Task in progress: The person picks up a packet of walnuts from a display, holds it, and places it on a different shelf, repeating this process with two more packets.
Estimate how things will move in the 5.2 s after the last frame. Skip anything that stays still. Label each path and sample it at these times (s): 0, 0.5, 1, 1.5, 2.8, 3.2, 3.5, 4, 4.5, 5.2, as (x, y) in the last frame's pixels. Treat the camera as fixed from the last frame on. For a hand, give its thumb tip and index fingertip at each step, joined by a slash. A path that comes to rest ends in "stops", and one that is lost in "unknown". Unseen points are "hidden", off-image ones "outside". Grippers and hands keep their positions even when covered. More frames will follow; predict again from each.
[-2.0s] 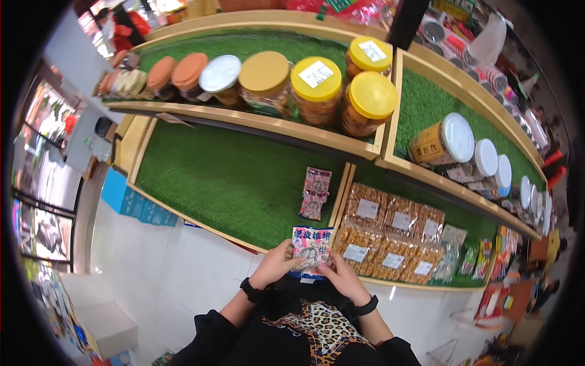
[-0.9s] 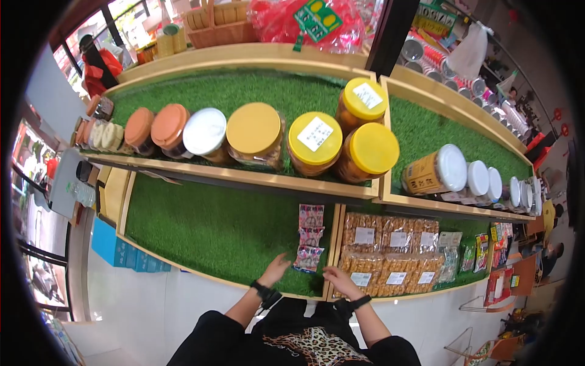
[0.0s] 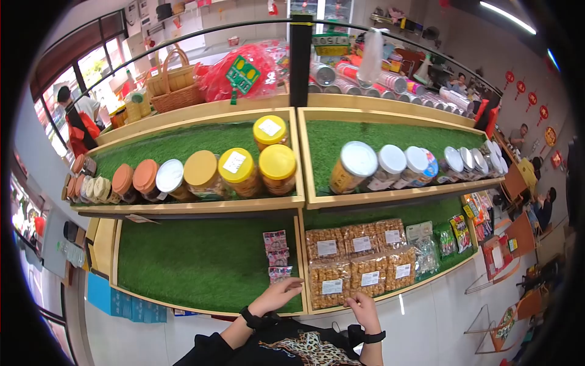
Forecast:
left hand: (300, 290)/(301, 280) (396, 315)/(395, 307) (440, 331)/(440, 327) (478, 295)/(478, 292) (513, 264)/(511, 261) (514, 245)/(512, 243) (517, 228)/(515, 226) (508, 217)/(503, 214) (509, 215)/(505, 213) (491, 232)/(487, 234)
right hand: (348, 300)/(350, 304) (425, 326)/(427, 330) (447, 356)/(446, 360) (483, 322)/(481, 324) (517, 285)/(516, 285) (520, 266)/(519, 267) (524, 247)/(523, 247) (517, 227)/(516, 227) (513, 211)/(512, 211) (488, 228)/(488, 229)

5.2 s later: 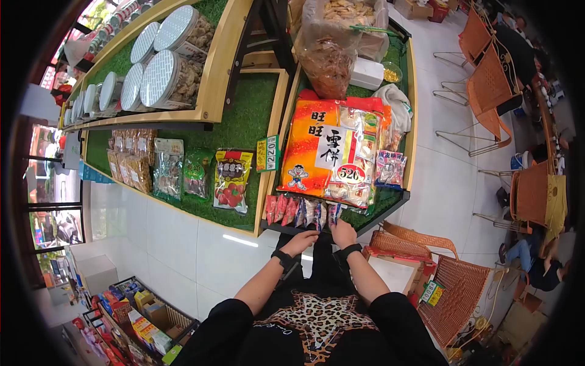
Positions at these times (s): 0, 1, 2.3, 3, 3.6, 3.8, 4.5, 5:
pink and blue walnut packet: (334, 216) (308, 256) (156, 301) (113, 255) (98, 244) (94, 249) (92, 241) (84, 211)
left hand: (317, 237)/(318, 232) (306, 266)/(303, 250) (153, 309)/(157, 303) (113, 266)/(117, 261) (95, 256)/(98, 253) (91, 259)/(95, 258) (88, 245)/(91, 245) (78, 214)/(82, 216)
right hand: (329, 224)/(337, 226) (317, 262)/(315, 244) (154, 309)/(163, 302) (111, 265)/(116, 261) (95, 255)/(97, 252) (92, 259)/(95, 256) (85, 245)/(89, 241) (75, 213)/(79, 211)

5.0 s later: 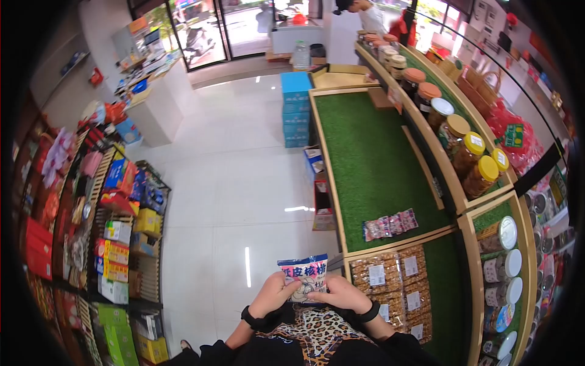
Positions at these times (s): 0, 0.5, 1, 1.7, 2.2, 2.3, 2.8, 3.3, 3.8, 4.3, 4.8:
pink and blue walnut packet: (303, 278) (362, 255) (362, 237) (357, 234) (369, 231) stops
left hand: (300, 284)/(295, 284) (365, 250)/(357, 245) (368, 226)/(366, 223) (363, 230)/(363, 225) (365, 245)/(377, 229) (366, 261)/(381, 247) outside outside outside outside unknown
right hand: (309, 296)/(311, 289) (366, 259)/(365, 262) (367, 235)/(370, 238) (352, 239)/(353, 243) (344, 311)/(345, 314) (335, 329)/(338, 331) outside outside outside outside unknown

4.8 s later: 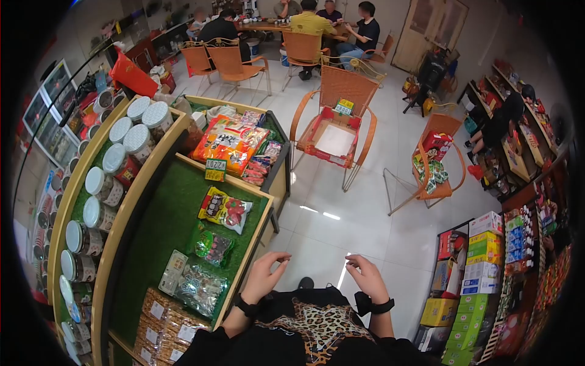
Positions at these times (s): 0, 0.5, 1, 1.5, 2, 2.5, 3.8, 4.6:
pink and blue walnut packet: hidden hidden hidden (261, 155) (261, 155) (261, 155) (262, 167) (330, 286)
left hand: (286, 263)/(288, 256) (294, 222)/(295, 216) (265, 164)/(265, 158) (247, 155)/(245, 152) (258, 137)/(254, 136) (268, 153)/(264, 155) (269, 159)/(268, 166) (346, 286)/(340, 295)
right hand: (348, 266)/(349, 259) (341, 234)/(341, 228) (319, 175)/(319, 170) (293, 140)/(292, 138) (282, 119)/(278, 119) (269, 145)/(269, 145) (280, 156)/(269, 163) (343, 276)/(334, 284)

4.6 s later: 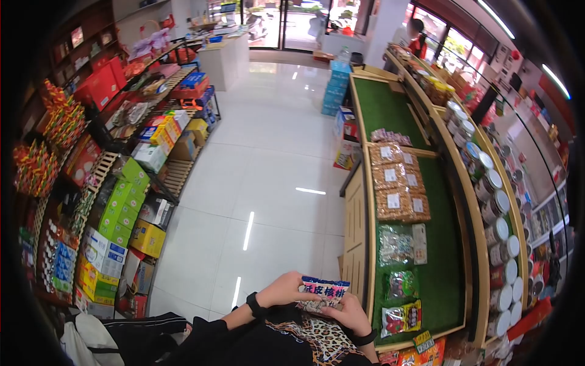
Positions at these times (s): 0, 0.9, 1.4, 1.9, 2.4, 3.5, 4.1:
pink and blue walnut packet: (323, 296) (353, 209) (364, 193) (338, 131) (315, 118) (371, 97) (397, 112)
left hand: (318, 300)/(315, 289) (345, 196)/(342, 196) (356, 175)/(349, 183) (332, 118)/(324, 122) (309, 114)/(310, 116) (370, 94)/(371, 98) (392, 110)/(396, 114)
right hand: (323, 309)/(324, 298) (359, 215)/(367, 219) (369, 196)/(372, 202) (341, 131)/(345, 140) (318, 116)/(327, 126) (372, 98)/(372, 104) (391, 112)/(391, 120)

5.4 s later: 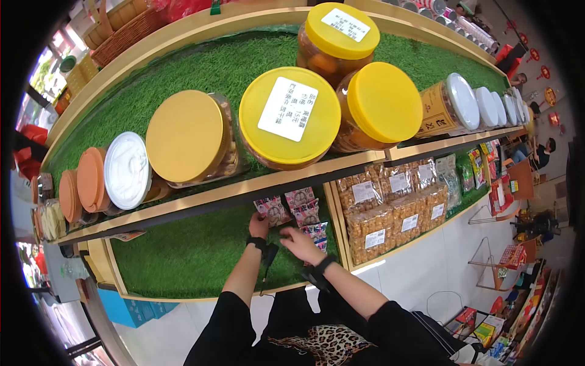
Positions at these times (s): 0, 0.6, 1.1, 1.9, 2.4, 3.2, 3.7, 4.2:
pink and blue walnut packet: (272, 211) (271, 208) (270, 206) (326, 243) (326, 243) hidden hidden hidden
left hand: (270, 217)/(262, 213) (278, 226)/(279, 221) (279, 225)/(280, 220) (449, 318)/(455, 313) (473, 312)/(474, 311) (502, 249)/(502, 248) (516, 235)/(517, 234) (518, 237)/(518, 235)
right hand: (282, 240)/(284, 230) (385, 282)/(384, 276) (406, 299)/(404, 293) (464, 337)/(466, 334) (436, 343)/(436, 340) (458, 303)/(457, 303) (487, 280)/(485, 277) (490, 281)/(487, 278)

